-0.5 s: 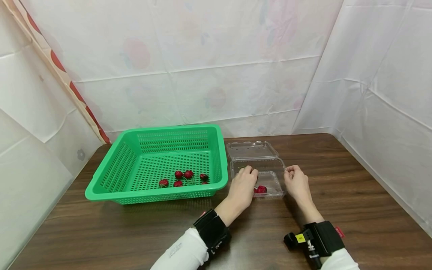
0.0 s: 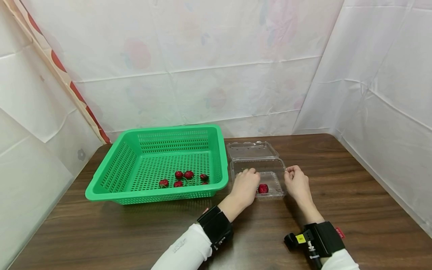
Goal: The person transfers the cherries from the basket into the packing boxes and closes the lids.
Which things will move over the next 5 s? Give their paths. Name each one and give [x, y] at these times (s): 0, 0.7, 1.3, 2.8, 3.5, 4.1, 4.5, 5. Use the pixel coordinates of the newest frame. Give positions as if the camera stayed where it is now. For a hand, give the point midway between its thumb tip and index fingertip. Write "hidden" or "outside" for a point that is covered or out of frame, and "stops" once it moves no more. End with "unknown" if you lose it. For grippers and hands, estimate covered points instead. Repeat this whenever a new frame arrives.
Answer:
left hand: [250, 182] [253, 186] [256, 182] [206, 163] [179, 177] [165, 182] [165, 187] [162, 188]

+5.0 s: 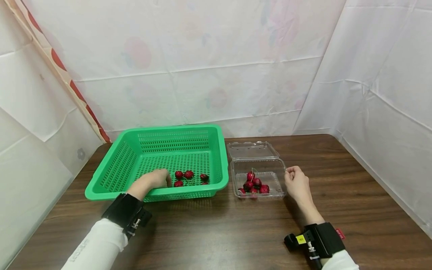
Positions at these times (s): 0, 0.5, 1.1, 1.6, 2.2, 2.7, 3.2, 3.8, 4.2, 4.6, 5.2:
bunch of red cherries: hidden hidden [172, 180] [170, 172] [171, 167] [190, 167] [213, 172] [243, 179] [256, 180] [263, 180] [272, 180]
left hand: [162, 188] [162, 188] [166, 182] [168, 173] [170, 170] [189, 174] [213, 181] [243, 188] [256, 188] [263, 187] [271, 185]

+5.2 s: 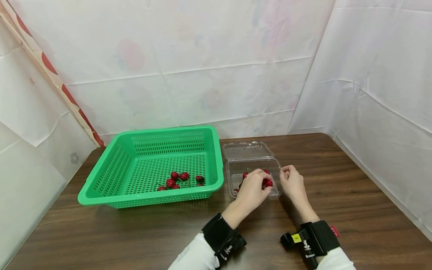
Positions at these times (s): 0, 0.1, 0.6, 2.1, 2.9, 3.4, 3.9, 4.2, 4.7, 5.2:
left hand: [267, 185] [266, 185] [268, 186] [267, 184] [243, 175] [216, 169] [191, 167] [178, 169] [163, 176] [154, 183]

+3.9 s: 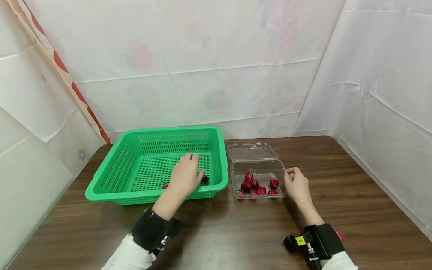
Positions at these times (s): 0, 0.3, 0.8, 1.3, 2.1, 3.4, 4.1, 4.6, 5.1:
bunch of red cherries: [165, 186] [165, 186] [165, 186] [165, 186] [171, 181] [184, 160] [204, 157] [221, 159] [246, 165]
left hand: [196, 166] [183, 168] [168, 175] [159, 182] [155, 178] [168, 166] [188, 167] [205, 168] [229, 172]

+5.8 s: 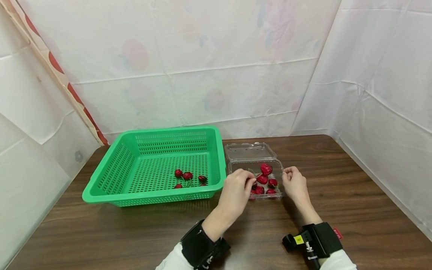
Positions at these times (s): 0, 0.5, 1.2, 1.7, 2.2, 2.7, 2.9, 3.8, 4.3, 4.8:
bunch of red cherries: [265, 173] [267, 178] [265, 178] [265, 180] [265, 183] [261, 180] stops
left hand: [251, 180] [255, 183] [252, 184] [253, 183] [254, 185] [256, 182] [256, 182] [235, 172] [217, 165] [197, 166]

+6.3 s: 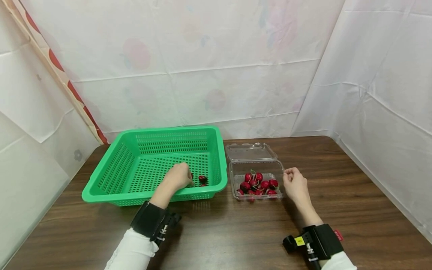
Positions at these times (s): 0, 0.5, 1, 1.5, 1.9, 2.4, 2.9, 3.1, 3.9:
bunch of red cherries: hidden [192, 185] [193, 180] [192, 166] [193, 158] [205, 154] [226, 157] [236, 160] [259, 168]
left hand: [186, 185] [186, 182] [188, 174] [186, 164] [186, 159] [199, 158] [222, 164] [231, 167] [257, 175]

